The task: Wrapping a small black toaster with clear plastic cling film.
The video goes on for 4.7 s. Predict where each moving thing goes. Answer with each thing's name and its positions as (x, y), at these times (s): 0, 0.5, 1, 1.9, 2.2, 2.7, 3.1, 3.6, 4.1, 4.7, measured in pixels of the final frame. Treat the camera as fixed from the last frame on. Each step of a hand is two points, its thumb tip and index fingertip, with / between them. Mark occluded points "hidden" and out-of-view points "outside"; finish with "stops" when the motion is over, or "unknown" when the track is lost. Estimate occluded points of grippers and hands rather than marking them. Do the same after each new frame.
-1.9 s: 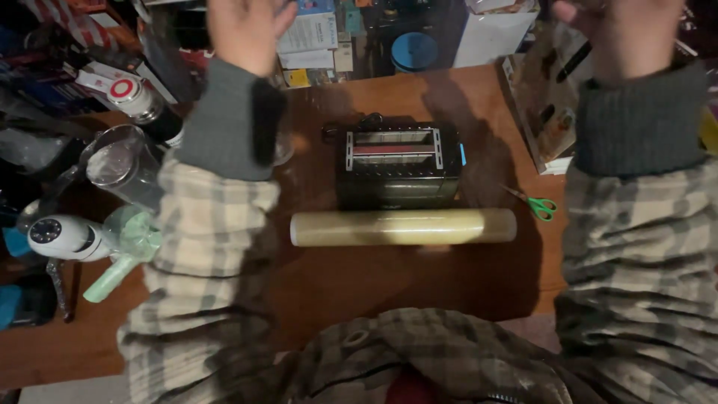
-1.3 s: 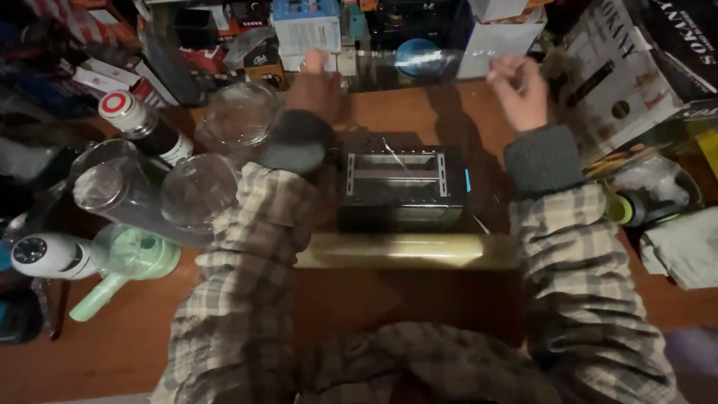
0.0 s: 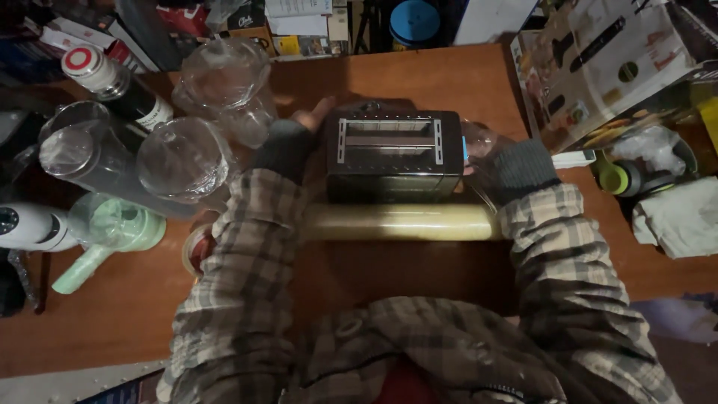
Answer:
left hand: (328, 114)/(318, 111) (329, 104)/(312, 124) (322, 110)/(320, 132) (308, 137)/(301, 138) (403, 116)/(377, 75) (373, 118)/(371, 104) (346, 120)/(344, 97) (345, 118)/(344, 91) (350, 123)/(346, 98) (349, 127)/(343, 97)
right hand: (449, 155)/(455, 159) (523, 89)/(531, 74) (400, 198)/(388, 113) (389, 160)/(399, 107) (391, 156)/(401, 107) (417, 120)/(418, 85) (443, 102)/(441, 80) (453, 99)/(439, 89) (454, 105)/(464, 112) (363, 185)/(362, 121)

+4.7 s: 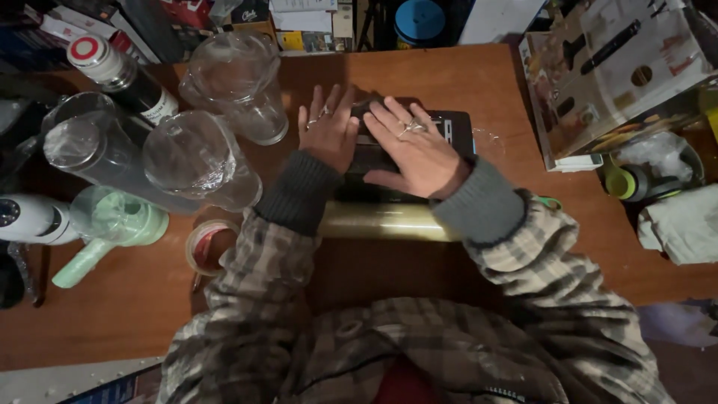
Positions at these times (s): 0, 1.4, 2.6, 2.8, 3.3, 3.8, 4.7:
small black toaster: (402, 154) (402, 154) (407, 151) (407, 153) (412, 154) (419, 122) (435, 172)
left hand: (354, 121)/(349, 89) (414, 160)/(383, 101) (357, 198)/(351, 97) (359, 196)/(354, 104) (356, 200)/(353, 100) (357, 172)/(349, 61) (361, 204)/(371, 123)
right hand: (368, 181)/(368, 115) (424, 185)/(440, 102) (454, 199)/(466, 115) (452, 198)/(465, 117) (458, 200)/(474, 114) (485, 169)/(499, 74) (516, 188)/(499, 113)

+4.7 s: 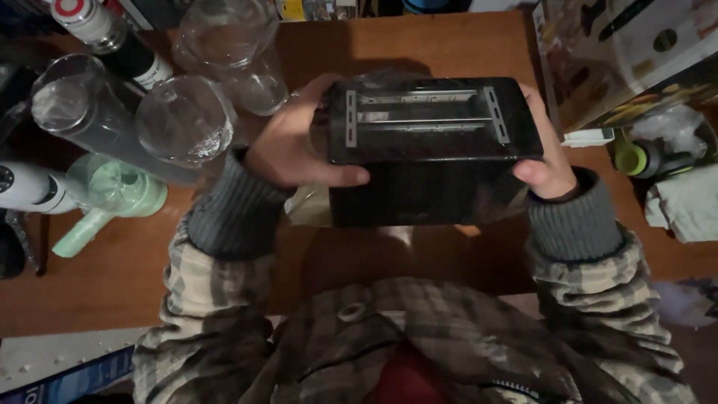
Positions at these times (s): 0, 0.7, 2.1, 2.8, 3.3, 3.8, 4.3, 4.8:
small black toaster: (432, 150) (442, 114) (448, 116) (444, 142) (442, 172) (434, 187) (427, 201) (425, 218)
roll of cling film: (398, 213) (398, 213) (407, 204) (404, 138) (410, 131) (413, 138) stops
left hand: (356, 185)/(366, 100) (362, 117)/(347, 21) (382, 223)/(410, 213) (375, 191)/(390, 186) (335, 190)/(350, 192) (333, 178)/(345, 184) (322, 178)/(331, 185) (289, 209)/(308, 181)
right hand: (516, 167)/(501, 88) (534, 117)/(519, 32) (547, 83)/(539, 81) (537, 120)/(505, 63) (531, 163)/(514, 96) (516, 186)/(491, 114) (500, 201)/(477, 135) (493, 252)/(484, 165)

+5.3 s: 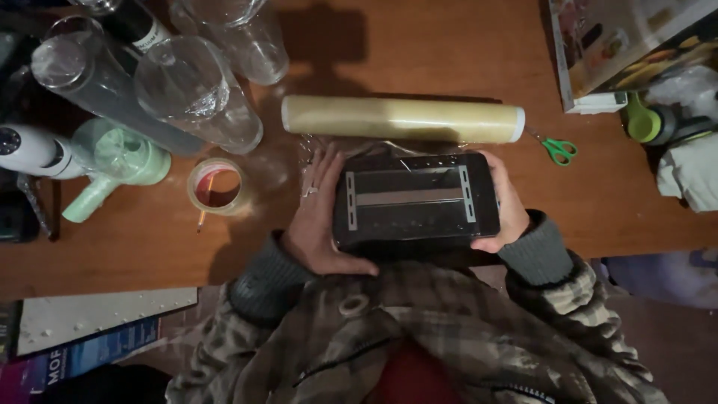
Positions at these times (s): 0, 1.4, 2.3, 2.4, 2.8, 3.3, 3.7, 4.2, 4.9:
small black toaster: (413, 206) (430, 207) (375, 102) (374, 113) (383, 151) (382, 189) (387, 205) (374, 181) (374, 181)
roll of cling film: (403, 119) (415, 84) (415, 34) (414, 37) (416, 55) (414, 74) (422, 101) (417, 133) (429, 114)
left hand: (377, 279)/(341, 150) (375, 242)/(340, 135) (368, 216)/(343, 110) (368, 217)/(344, 111) (372, 217)/(344, 110) (373, 212)/(345, 108) (369, 210)/(340, 119) (371, 203)/(342, 139) (415, 223)/(427, 211)
right hand: (472, 256)/(476, 151) (440, 110)/(435, 69) (458, 82)/(454, 27) (462, 86)/(456, 29) (473, 99)/(466, 30) (476, 107)/(470, 46) (503, 125)/(479, 63) (494, 151)/(473, 89) (403, 143)/(409, 74)

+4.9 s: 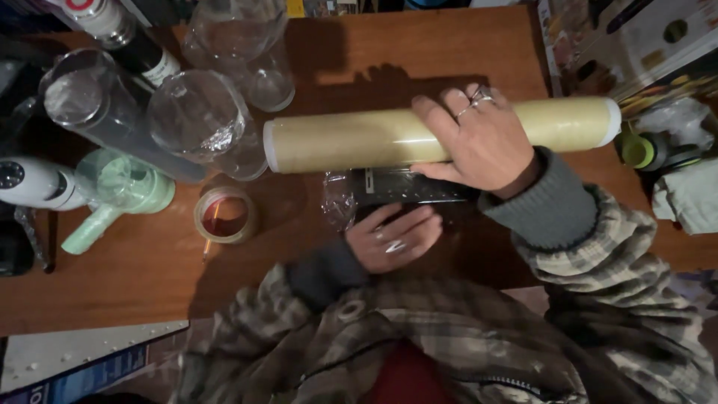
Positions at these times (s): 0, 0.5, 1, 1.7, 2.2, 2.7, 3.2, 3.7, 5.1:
small black toaster: (411, 186) (411, 186) (411, 186) (411, 186) (398, 139) (406, 124) (424, 122) stops
roll of cling film: (443, 135) (443, 132) (452, 165) (447, 180) (439, 164) (439, 96) (441, 101) (440, 121) (449, 155)
left hand: (428, 241)/(438, 229) (437, 212)/(455, 200) (439, 215)/(450, 201) (414, 226)/(426, 228) (420, 220)/(435, 208) (422, 165)/(436, 153) (418, 161)/(436, 148) (411, 163)/(428, 153) (292, 192)/(286, 175)
right hand: (413, 165)/(418, 103) (413, 154)/(423, 96) (422, 187)/(426, 130) (423, 210)/(426, 135) (406, 182)/(417, 130) (410, 120)/(420, 63) (402, 122)/(423, 64) (402, 148)/(424, 92) (560, 170)/(612, 140)

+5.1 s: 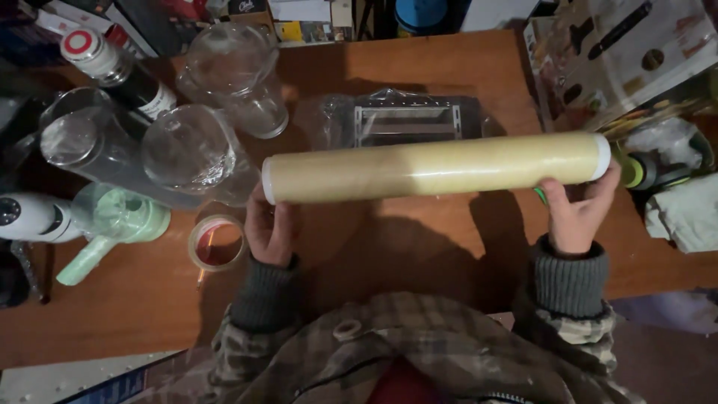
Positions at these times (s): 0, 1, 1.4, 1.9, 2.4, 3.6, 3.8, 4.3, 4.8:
roll of cling film: (436, 167) (422, 174) (415, 178) (417, 194) (409, 197) (405, 202) (401, 206) (399, 205) (397, 211)
left hand: (285, 205)/(278, 188) (260, 182)/(262, 173) (259, 189)/(259, 181) (270, 206)/(270, 197) (267, 209)/(268, 203) (278, 202)/(279, 194) (286, 201)/(281, 194) (295, 208)/(287, 207) (296, 210)/(282, 206)
right hand: (544, 180)/(591, 150) (532, 197)/(572, 180) (520, 209)/(570, 177) (508, 222)/(555, 187) (502, 223)/(541, 189) (512, 213)/(518, 203) (511, 206)/(512, 209) (486, 230)/(506, 214) (488, 226)/(503, 226)

